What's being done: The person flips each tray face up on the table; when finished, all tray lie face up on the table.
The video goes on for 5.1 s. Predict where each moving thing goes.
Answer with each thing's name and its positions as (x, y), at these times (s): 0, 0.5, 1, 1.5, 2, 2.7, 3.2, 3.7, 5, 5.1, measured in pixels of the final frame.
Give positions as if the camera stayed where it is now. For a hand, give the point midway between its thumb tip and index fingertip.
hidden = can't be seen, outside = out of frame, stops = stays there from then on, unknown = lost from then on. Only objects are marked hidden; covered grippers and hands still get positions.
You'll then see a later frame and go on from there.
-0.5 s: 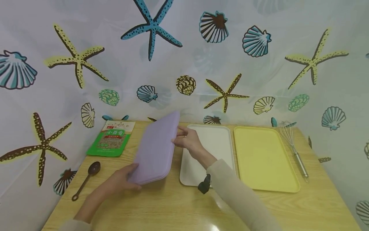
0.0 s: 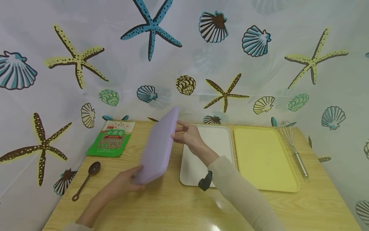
purple tray: (158, 148) (160, 143) (159, 147) (155, 149) (155, 150) (149, 147) (144, 149) (141, 150) (148, 153) (148, 153)
left hand: (138, 170) (142, 169) (145, 161) (139, 154) (141, 153) (126, 152) (115, 151) (108, 152) (111, 163) (111, 163)
right hand: (165, 127) (161, 122) (156, 120) (149, 120) (149, 120) (160, 143) (160, 146) (162, 148) (168, 144) (168, 143)

